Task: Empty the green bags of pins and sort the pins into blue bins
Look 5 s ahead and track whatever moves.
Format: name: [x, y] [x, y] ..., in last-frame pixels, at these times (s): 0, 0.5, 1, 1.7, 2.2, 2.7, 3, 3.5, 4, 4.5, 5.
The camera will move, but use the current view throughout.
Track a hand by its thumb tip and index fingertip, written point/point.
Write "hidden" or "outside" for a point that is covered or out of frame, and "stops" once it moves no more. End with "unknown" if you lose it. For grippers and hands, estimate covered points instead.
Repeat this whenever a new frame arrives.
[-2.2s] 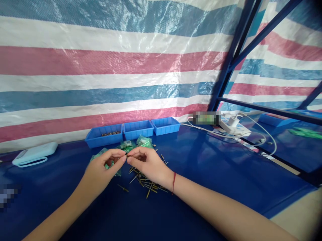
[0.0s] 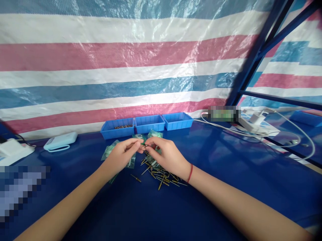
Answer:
small metal pin: hidden hidden hidden hidden hidden hidden hidden [144, 148] [145, 145] [133, 133] hidden
left hand: [142, 144]/[144, 142] [146, 148]/[146, 147] [126, 125]/[127, 123] [132, 150]/[132, 148] [134, 150]/[131, 151] [135, 151]/[135, 151] [135, 151]/[136, 152] [144, 146]/[144, 149] [144, 146]/[145, 144] [132, 134]/[132, 133] [126, 128]/[127, 126]
right hand: [148, 147]/[144, 148] [149, 147]/[146, 146] [148, 151]/[146, 153] [147, 155]/[146, 158] [147, 156]/[146, 160] [147, 156]/[146, 160] [147, 156]/[146, 159] [147, 151]/[144, 150] [147, 147]/[145, 145] [153, 144]/[149, 139] [154, 146]/[150, 146]

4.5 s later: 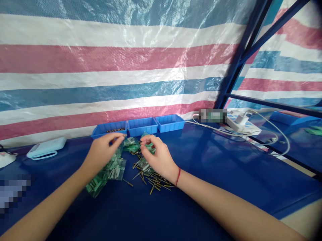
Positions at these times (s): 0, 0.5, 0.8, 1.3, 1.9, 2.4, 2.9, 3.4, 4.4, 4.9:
small metal pin: hidden hidden hidden hidden hidden hidden [135, 159] [134, 153] [130, 148] hidden
left hand: [123, 137]/[124, 137] [118, 132]/[119, 129] [132, 158]/[132, 159] [133, 163]/[138, 158] [132, 162]/[137, 155] [131, 162]/[137, 157] [133, 160]/[134, 159] [133, 153]/[135, 152] [129, 147]/[129, 147] [122, 136]/[123, 135]
right hand: [144, 147]/[140, 142] [145, 149]/[141, 149] [142, 156]/[141, 159] [141, 158]/[139, 159] [140, 159]/[139, 160] [140, 160]/[139, 162] [140, 160]/[137, 161] [137, 154]/[134, 156] [140, 147]/[138, 145] [145, 147]/[141, 145]

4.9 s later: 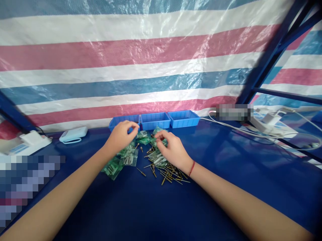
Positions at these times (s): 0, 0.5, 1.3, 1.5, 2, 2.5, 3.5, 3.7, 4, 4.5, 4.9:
small metal pin: hidden hidden [150, 142] [150, 142] [150, 141] [141, 128] hidden hidden hidden hidden hidden
small metal pin: hidden hidden hidden hidden hidden hidden [149, 142] [150, 140] [150, 140] [148, 131] hidden
left hand: [137, 129]/[138, 128] [142, 150]/[142, 150] [147, 143]/[147, 143] [147, 143]/[146, 142] [148, 145]/[147, 141] [139, 130]/[139, 128] [149, 139]/[152, 137] [150, 138]/[152, 139] [150, 137]/[151, 143] [146, 131]/[147, 129] [134, 119]/[134, 114]
right hand: [159, 141]/[155, 138] [154, 147]/[150, 148] [152, 144]/[149, 144] [153, 143]/[149, 144] [154, 142]/[150, 143] [157, 139]/[152, 137] [150, 148]/[148, 144] [155, 144]/[151, 143] [155, 143]/[152, 144] [158, 141]/[154, 139] [158, 144]/[153, 143]

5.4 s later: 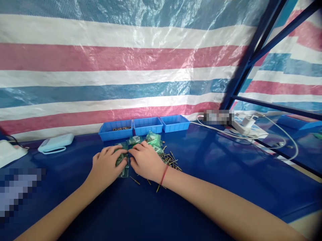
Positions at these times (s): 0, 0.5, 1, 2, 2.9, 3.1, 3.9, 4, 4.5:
small metal pin: hidden hidden hidden hidden [130, 152] [130, 153] [119, 123] hidden hidden
left hand: [124, 157]/[127, 153] [119, 157]/[124, 148] [121, 156]/[125, 151] [108, 146]/[111, 138] [127, 155]/[129, 155] [126, 156]/[128, 155] [128, 165]/[132, 166] [128, 166]/[132, 167] [128, 164]/[133, 162]
right hand: [131, 158]/[130, 155] [128, 158]/[130, 158] [141, 153]/[139, 156] [122, 156]/[124, 157] [131, 153]/[129, 150] [131, 154]/[129, 151] [123, 124]/[121, 122] [126, 128]/[123, 128] [138, 154]/[136, 157]

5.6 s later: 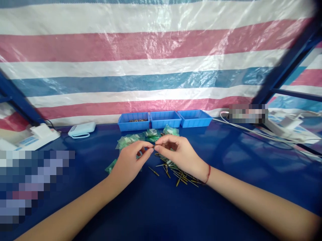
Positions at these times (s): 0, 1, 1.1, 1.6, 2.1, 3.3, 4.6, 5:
green plastic bag of pins: [170, 161] [170, 161] [176, 158] [151, 138] hidden [151, 143] stops
left hand: [152, 150]/[153, 150] [170, 152]/[165, 148] [175, 162]/[168, 151] [148, 133]/[148, 134] [160, 149]/[164, 146] [166, 157]/[168, 150] [163, 139]/[165, 134] [169, 152]/[173, 151]
right hand: [155, 147]/[155, 146] [185, 144]/[181, 145] [184, 145]/[182, 147] [188, 150]/[183, 153] [172, 164]/[166, 166] [173, 156]/[170, 158] [201, 162]/[191, 167] [202, 170]/[193, 176]

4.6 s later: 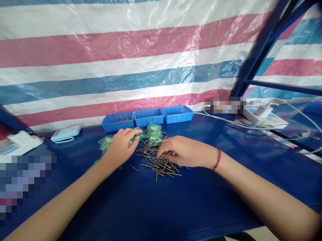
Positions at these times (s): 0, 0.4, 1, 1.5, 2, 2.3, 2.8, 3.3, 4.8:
small metal pin: hidden hidden [154, 154] [151, 147] [151, 140] [148, 140] [147, 140] hidden hidden
left hand: [138, 136]/[141, 131] [143, 147]/[148, 147] [153, 157]/[156, 156] [151, 145]/[153, 146] [150, 144]/[152, 137] [147, 142]/[149, 138] [144, 140]/[147, 138] [126, 119]/[129, 112] [147, 151]/[147, 161]
right hand: [170, 154]/[160, 159] [170, 161]/[162, 168] [164, 159]/[161, 163] [151, 150]/[150, 148] [152, 142]/[150, 144] [150, 142]/[149, 143] [150, 141]/[149, 134] [184, 159]/[182, 160] [150, 152]/[150, 151]

